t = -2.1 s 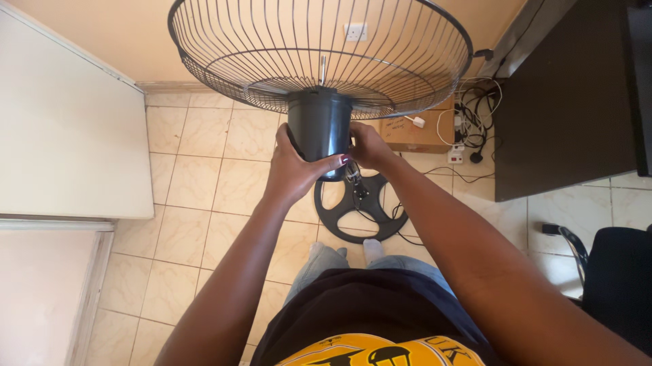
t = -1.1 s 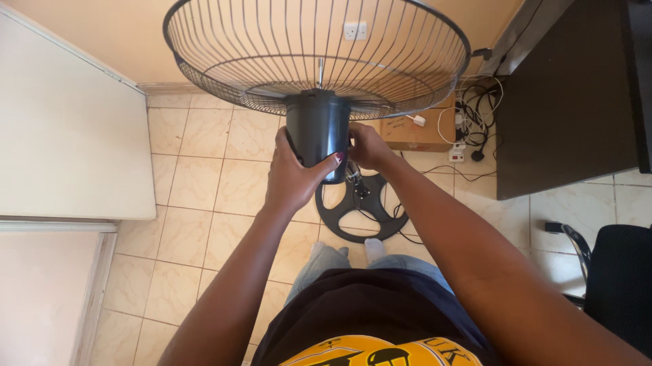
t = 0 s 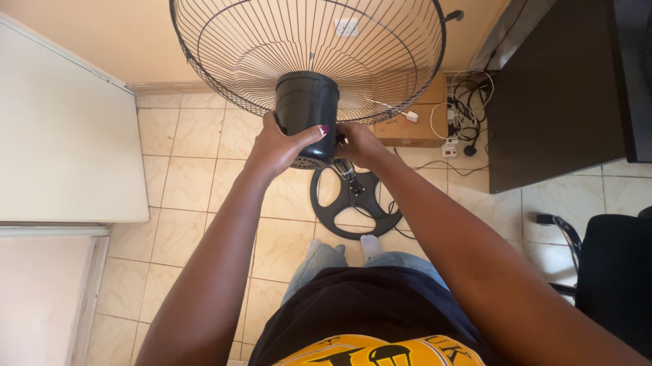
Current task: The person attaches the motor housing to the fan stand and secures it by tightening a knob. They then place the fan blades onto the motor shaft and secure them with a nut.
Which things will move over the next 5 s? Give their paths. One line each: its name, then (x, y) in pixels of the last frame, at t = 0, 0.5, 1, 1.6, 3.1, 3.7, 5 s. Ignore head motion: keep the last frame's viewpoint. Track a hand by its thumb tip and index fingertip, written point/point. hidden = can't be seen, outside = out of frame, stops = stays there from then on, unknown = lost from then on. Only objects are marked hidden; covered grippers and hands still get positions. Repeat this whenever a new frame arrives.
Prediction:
black fan motor housing with wire rear guard: (308, 93) (307, 95) (314, 109) (313, 98) (316, 107) (311, 94) (317, 105)
left hand: (323, 131)/(279, 117) (323, 136)/(280, 118) (337, 165)/(281, 127) (331, 144)/(283, 119) (338, 162)/(282, 125) (328, 136)/(283, 123) (347, 156)/(283, 131)
right hand: (333, 156)/(332, 137) (331, 152)/(330, 133) (337, 148)/(331, 131) (336, 151)/(337, 134) (340, 149)/(337, 127) (336, 153)/(339, 133) (344, 148)/(337, 133)

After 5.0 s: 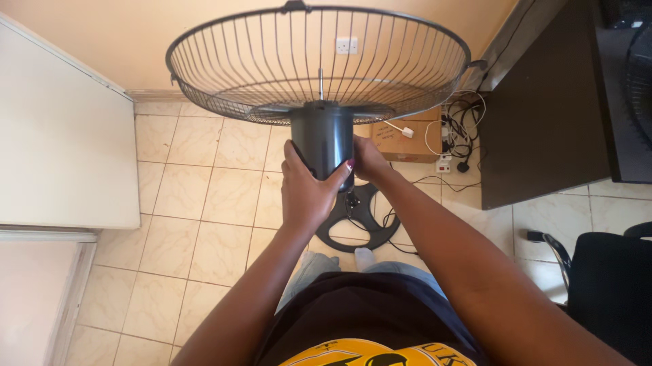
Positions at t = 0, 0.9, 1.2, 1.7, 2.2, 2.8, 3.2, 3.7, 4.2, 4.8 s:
black fan motor housing with wire rear guard: (322, 117) (315, 102) (314, 102) (320, 116) (316, 103) (313, 102) (320, 120) stops
left hand: (350, 167)/(287, 140) (335, 137)/(290, 134) (339, 133)/(291, 135) (342, 167)/(286, 135) (334, 138)/(285, 128) (330, 137)/(286, 132) (341, 172)/(284, 139) (343, 169)/(285, 137) (339, 170)/(287, 134) (335, 166)/(286, 131)

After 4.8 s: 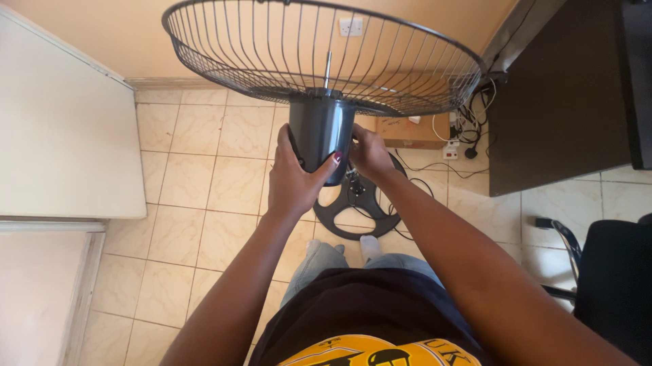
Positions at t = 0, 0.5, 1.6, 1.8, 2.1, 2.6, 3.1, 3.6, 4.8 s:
right hand: (346, 141)/(343, 127) (352, 146)/(350, 131) (350, 144)/(350, 134) (349, 143)/(348, 133) (351, 144)/(346, 132) (347, 135)/(342, 133) (347, 128)/(346, 140) (351, 130)/(351, 147) (351, 150)/(349, 131)

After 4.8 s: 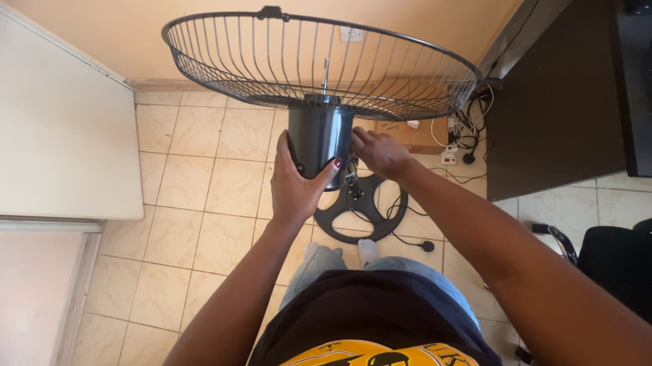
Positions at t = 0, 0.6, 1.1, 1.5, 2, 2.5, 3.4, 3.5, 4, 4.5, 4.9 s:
small black tightening knob: (354, 141) (355, 141) (354, 140) (354, 141) (354, 141) (354, 143) (360, 154) (361, 155) (360, 157) hidden hidden
left hand: (336, 164)/(284, 129) (336, 163)/(284, 129) (335, 164)/(283, 130) (335, 163)/(285, 130) (336, 163)/(284, 129) (336, 164)/(284, 130) (326, 152)/(277, 125) (322, 149)/(277, 129) (321, 147)/(290, 129) (333, 169)/(291, 146) (329, 177)/(286, 152)
right hand: (351, 154)/(349, 134) (352, 150)/(346, 133) (352, 146)/(348, 139) (351, 142)/(346, 138) (351, 138)/(352, 146) (351, 135)/(354, 152) (360, 131)/(364, 145) (361, 134)/(365, 147) (361, 137)/(362, 146) (325, 127)/(344, 126) (318, 140)/(340, 128)

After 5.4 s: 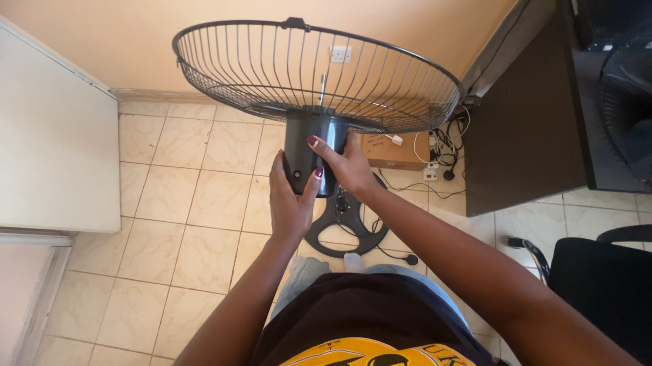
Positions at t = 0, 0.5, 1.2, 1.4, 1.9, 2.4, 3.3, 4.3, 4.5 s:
black fan motor housing with wire rear guard: (317, 122) (314, 122) (313, 125) (313, 128) (311, 128) (308, 124) (301, 117) (300, 104) (297, 103)
left hand: (318, 174)/(280, 151) (298, 151)/(274, 142) (317, 166)/(300, 157) (322, 164)/(298, 160) (332, 161)/(305, 165) (328, 155)/(302, 161) (296, 143)/(289, 153) (298, 119)/(296, 145) (292, 113)/(307, 139)
right hand: (314, 141)/(334, 135) (306, 145)/(317, 143) (312, 150)/(329, 139) (318, 149)/(325, 135) (325, 147)/(323, 129) (323, 140)/(325, 133) (318, 144)/(327, 141) (307, 110)/(312, 138) (303, 106)/(307, 133)

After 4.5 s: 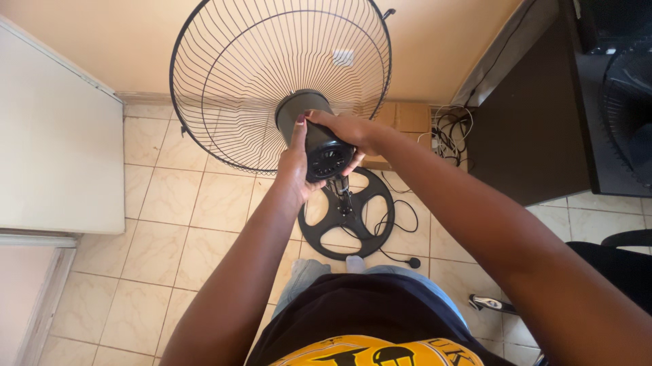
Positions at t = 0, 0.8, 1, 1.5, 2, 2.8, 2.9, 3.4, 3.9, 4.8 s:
black fan motor housing with wire rear guard: (304, 108) (296, 106) (296, 105) (291, 106) (288, 106) (299, 121) stops
left hand: (298, 117)/(312, 143) (286, 115)/(305, 131) (282, 117)/(302, 134) (275, 119)/(295, 134) (267, 120)/(284, 135) (320, 197)/(313, 191) (330, 196)/(316, 184) (351, 188)/(333, 174) (340, 189)/(325, 180) (334, 178)/(314, 172)
right hand: (310, 111)/(313, 137) (297, 109)/(309, 138) (295, 110)/(306, 137) (295, 114)/(305, 140) (296, 115)/(305, 138) (347, 156)/(339, 150) (345, 160)/(334, 152) (341, 158)/(335, 159) (338, 162)/(336, 165) (339, 160)/(337, 166)

